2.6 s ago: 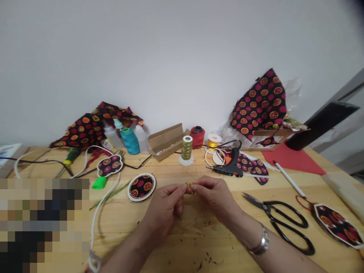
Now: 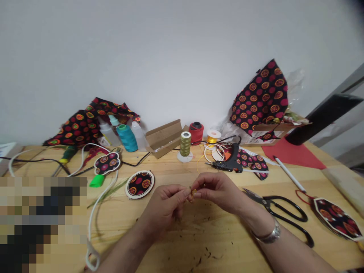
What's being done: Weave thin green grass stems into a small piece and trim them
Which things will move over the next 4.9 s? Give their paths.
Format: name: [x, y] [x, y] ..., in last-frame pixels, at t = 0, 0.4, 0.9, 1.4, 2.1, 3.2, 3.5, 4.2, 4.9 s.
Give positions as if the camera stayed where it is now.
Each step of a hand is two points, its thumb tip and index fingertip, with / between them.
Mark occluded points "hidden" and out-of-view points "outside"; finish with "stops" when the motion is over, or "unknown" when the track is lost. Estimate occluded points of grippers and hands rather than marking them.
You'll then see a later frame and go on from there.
small olive-green strand bundle (tassel): [189, 191] [188, 189] [184, 184] [185, 184] [188, 185] [188, 186] [188, 186] [186, 185] [184, 183]
thin yellow cord: [194, 192] [192, 192] [191, 186] [190, 187] [190, 188] [191, 189] [191, 189] [190, 188] [192, 181]
left hand: [190, 189]/[192, 201] [188, 188]/[191, 199] [184, 182]/[187, 192] [186, 183]/[188, 194] [186, 186]/[189, 197] [188, 188]/[191, 198] [188, 189]/[191, 198] [185, 185]/[188, 196] [184, 179]/[187, 190]
right hand: [192, 195]/[191, 193] [195, 192]/[194, 195] [196, 188]/[198, 190] [192, 190]/[195, 193] [189, 191]/[193, 195] [193, 189]/[194, 194] [192, 189]/[192, 195] [192, 189]/[190, 193] [196, 182]/[198, 188]

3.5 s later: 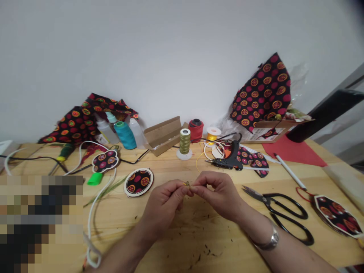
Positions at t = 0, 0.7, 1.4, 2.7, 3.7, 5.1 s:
thin yellow cord: [190, 187] [189, 186] [192, 178] [188, 184] stops
left hand: [187, 187]/[191, 196] [184, 183]/[187, 194] [183, 177]/[186, 188] [185, 179]/[186, 191] [183, 179]/[185, 191] [183, 177]/[184, 192]
right hand: [191, 187]/[192, 193] [191, 187]/[189, 191] [195, 180]/[197, 186] [192, 186]/[192, 193] stops

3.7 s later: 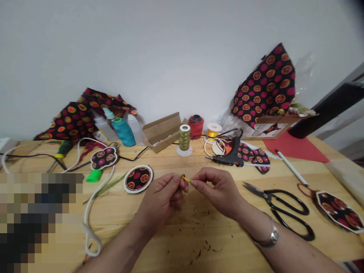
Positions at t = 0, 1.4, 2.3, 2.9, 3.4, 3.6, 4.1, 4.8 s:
small olive-green strand bundle (tassel): [183, 177] [183, 178] [186, 179] [185, 180] [187, 180] [188, 181] [188, 184] [188, 185]
left hand: [183, 176]/[185, 188] [182, 174]/[184, 189] [185, 179]/[186, 192] [186, 184]/[192, 190] [187, 187]/[194, 193] [187, 188]/[195, 194] [189, 190]/[196, 200] [188, 194]/[191, 208]
right hand: [192, 181]/[193, 187] [193, 182]/[193, 188] [193, 182]/[192, 187] [192, 183]/[191, 187] [191, 183]/[190, 186] [192, 181]/[191, 185] [191, 184]/[191, 183] [190, 189]/[189, 185]

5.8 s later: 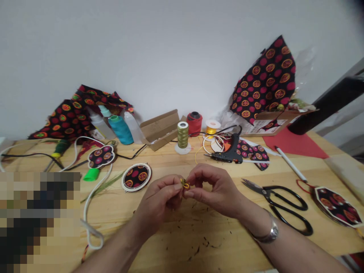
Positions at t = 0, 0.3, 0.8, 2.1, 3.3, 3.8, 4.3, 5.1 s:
small olive-green strand bundle (tassel): [183, 181] [183, 182] [184, 187] [184, 184] [185, 185] [188, 187] stops
thin yellow cord: [187, 186] [185, 185] [184, 192] [186, 189] [196, 159] stops
left hand: [182, 185]/[179, 198] [182, 187]/[181, 201] [181, 197]/[177, 206] [182, 187]/[181, 200] [184, 188]/[180, 200] [186, 188]/[182, 201] [187, 187]/[184, 200] [186, 186]/[185, 199]
right hand: [185, 193]/[187, 186] [188, 186]/[189, 188] [188, 190]/[185, 187] [188, 192]/[190, 187] [189, 189]/[184, 181] [192, 191]/[187, 188] [192, 189]/[189, 188] [195, 185]/[191, 189]

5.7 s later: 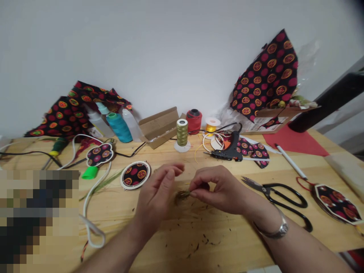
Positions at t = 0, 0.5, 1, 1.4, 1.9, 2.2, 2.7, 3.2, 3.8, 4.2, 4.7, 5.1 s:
small olive-green strand bundle (tassel): [183, 195] [191, 187] [189, 188] [190, 188] [191, 188] [192, 187] [193, 186] [190, 186] [177, 173] [179, 175] stops
left hand: [172, 171]/[181, 173] [193, 185]/[192, 192] [188, 179]/[189, 197] [190, 181]/[192, 201] [190, 185]/[192, 196] [193, 188]/[193, 199] [193, 186]/[192, 198] [189, 185]/[190, 196] [179, 172]/[178, 179] [181, 174]/[180, 180] [186, 179]/[186, 185] [185, 177]/[183, 182]
right hand: [194, 193]/[191, 197] [196, 186]/[193, 190] [197, 186]/[193, 191] [198, 189]/[192, 194] [196, 185]/[193, 189] [198, 186]/[196, 190] [196, 185]/[196, 188] [193, 185]/[192, 188] [198, 182]/[197, 186] [196, 170]/[193, 174] [188, 186]/[183, 189] [186, 188]/[182, 187]

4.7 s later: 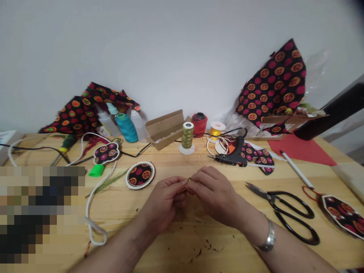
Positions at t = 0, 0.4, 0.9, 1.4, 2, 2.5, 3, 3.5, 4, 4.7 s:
thin yellow cord: [200, 162] [199, 162] [199, 161] [188, 177] [188, 176] [187, 178] [188, 177] [189, 177] [191, 178] [193, 179]
left hand: [191, 182]/[191, 188] [190, 179]/[188, 185] [189, 177]/[187, 183] stops
right hand: [193, 189]/[188, 191] [191, 191]/[186, 189] [191, 190]/[188, 190] [193, 182]/[193, 186] [193, 179]/[192, 176] [195, 181]/[187, 181] [196, 182]/[189, 182] [197, 178]/[192, 182] stops

